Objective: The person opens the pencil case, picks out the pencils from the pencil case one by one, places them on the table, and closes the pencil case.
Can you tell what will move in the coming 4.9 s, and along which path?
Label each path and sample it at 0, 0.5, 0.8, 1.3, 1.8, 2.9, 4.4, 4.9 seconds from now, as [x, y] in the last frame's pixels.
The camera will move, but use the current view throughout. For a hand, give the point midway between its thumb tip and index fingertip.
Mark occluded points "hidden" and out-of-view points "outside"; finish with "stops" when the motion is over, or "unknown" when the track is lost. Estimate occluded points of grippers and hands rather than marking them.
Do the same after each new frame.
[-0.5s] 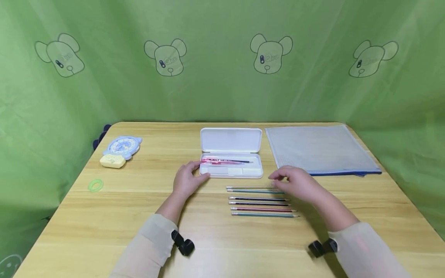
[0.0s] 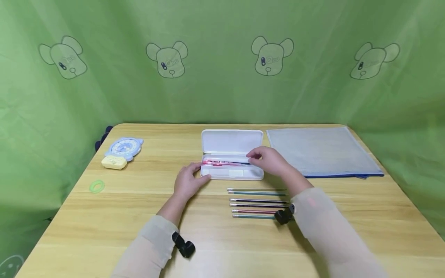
dark blue pencil: [231, 163] [231, 163] [231, 162] [231, 162] [231, 156] [264, 181] [269, 220] [269, 221]
right hand: [258, 158] [253, 160] [255, 161] [255, 162] [260, 157] [293, 183] [297, 220] [297, 214]

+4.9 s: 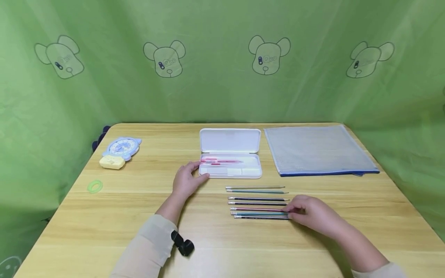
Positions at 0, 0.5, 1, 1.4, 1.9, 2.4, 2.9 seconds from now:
right hand: [295, 211] [286, 169] [274, 140] [270, 135] [271, 142] [270, 159] unknown

